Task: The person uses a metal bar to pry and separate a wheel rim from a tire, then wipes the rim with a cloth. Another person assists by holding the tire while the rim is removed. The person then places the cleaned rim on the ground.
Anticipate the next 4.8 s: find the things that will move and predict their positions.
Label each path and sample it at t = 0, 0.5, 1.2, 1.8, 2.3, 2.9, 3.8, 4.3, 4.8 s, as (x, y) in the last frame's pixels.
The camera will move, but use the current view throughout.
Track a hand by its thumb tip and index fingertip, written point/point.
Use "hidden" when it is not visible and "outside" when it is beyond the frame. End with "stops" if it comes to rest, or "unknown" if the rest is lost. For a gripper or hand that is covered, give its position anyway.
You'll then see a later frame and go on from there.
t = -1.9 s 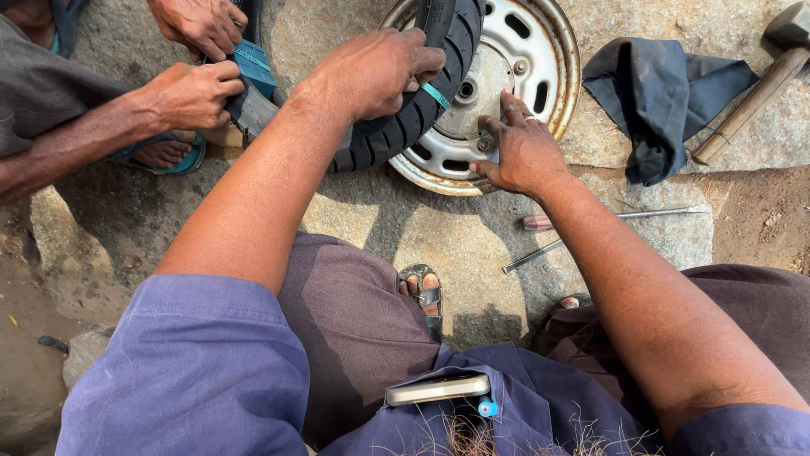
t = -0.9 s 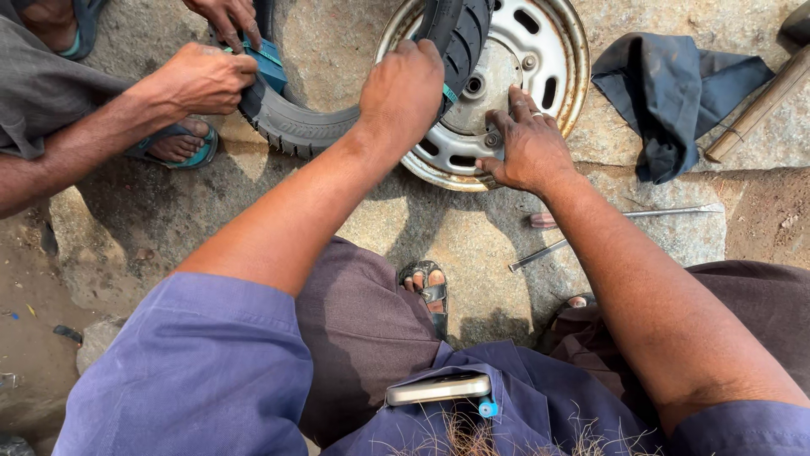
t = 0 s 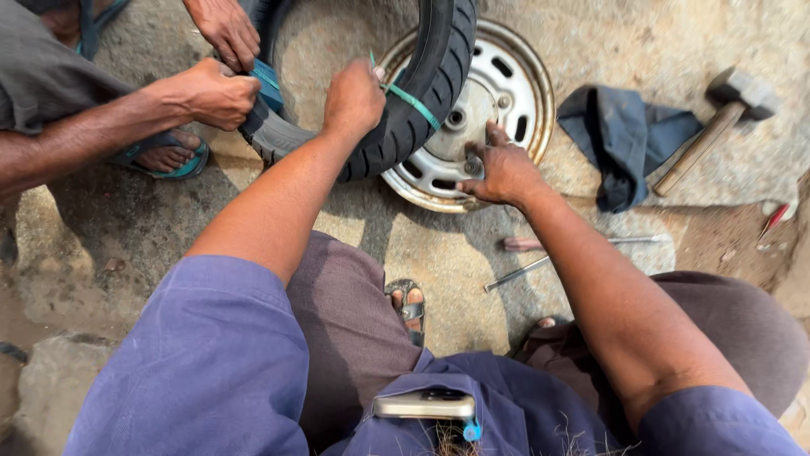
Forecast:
black rubber tire: (354, 63) (386, 71) (353, 46) (365, 73) (328, 90) (361, 117) (364, 105) (375, 96) (372, 67)
green plastic packing strap: (410, 101) (438, 110) (398, 58) (421, 93) (404, 103) (409, 189) (412, 166) (439, 146) (432, 142)
left hand: (377, 73)/(371, 77) (392, 83)/(387, 92) (340, 64)/(330, 54) (331, 67)/(328, 66) (361, 65)/(356, 68) (328, 45)/(324, 45) (393, 153)/(398, 147) (417, 138)/(421, 135) (404, 135)/(407, 133)
right hand: (461, 189)/(469, 145) (437, 105)/(417, 108) (386, 34)/(364, 5) (380, 57)/(374, 79) (390, 29)/(403, 54) (363, 21)/(371, 20) (440, 141)/(495, 123) (448, 119)/(495, 96) (438, 106)/(498, 87)

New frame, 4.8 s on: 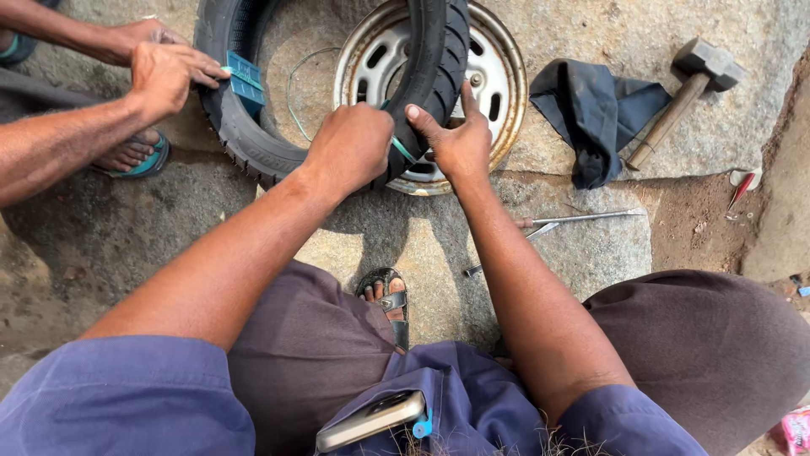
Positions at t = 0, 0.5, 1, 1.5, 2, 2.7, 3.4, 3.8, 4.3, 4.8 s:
black rubber tire: (332, 70) (314, 47) (298, 41) (321, 32) (332, 62) (338, 64) (338, 77) (336, 79) (337, 86) (333, 93)
green plastic packing strap: (402, 149) (372, 144) (371, 146) (384, 127) (400, 141) (410, 146) (408, 149) (406, 148) (403, 145) (403, 152)
left hand: (371, 143)/(375, 140) (363, 133)/(346, 130) (358, 139)/(343, 134) (338, 102)/(331, 88) (376, 127)/(382, 124) (382, 136)/(388, 135) (387, 133)/(388, 132) (375, 135)/(382, 132) (383, 134)/(383, 132) (390, 148)/(385, 141)
right hand: (406, 111)/(469, 85) (384, 104)/(444, 79) (371, 110)/(433, 81) (395, 103)/(456, 76) (411, 110)/(469, 83) stops

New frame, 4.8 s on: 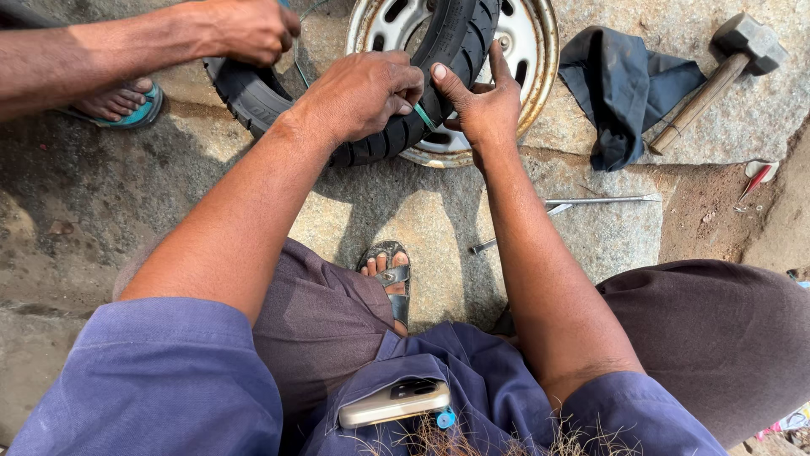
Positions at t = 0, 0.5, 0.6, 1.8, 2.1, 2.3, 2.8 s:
black rubber tire: (352, 46) (344, 47) (345, 49) (344, 67) (345, 65) (346, 69) (350, 84)
left hand: (410, 111)/(405, 103) (400, 105)/(415, 100) (399, 106)/(416, 99) (394, 110)/(428, 101) (401, 107)/(403, 93) (400, 114)/(405, 105) (400, 118)/(413, 114)

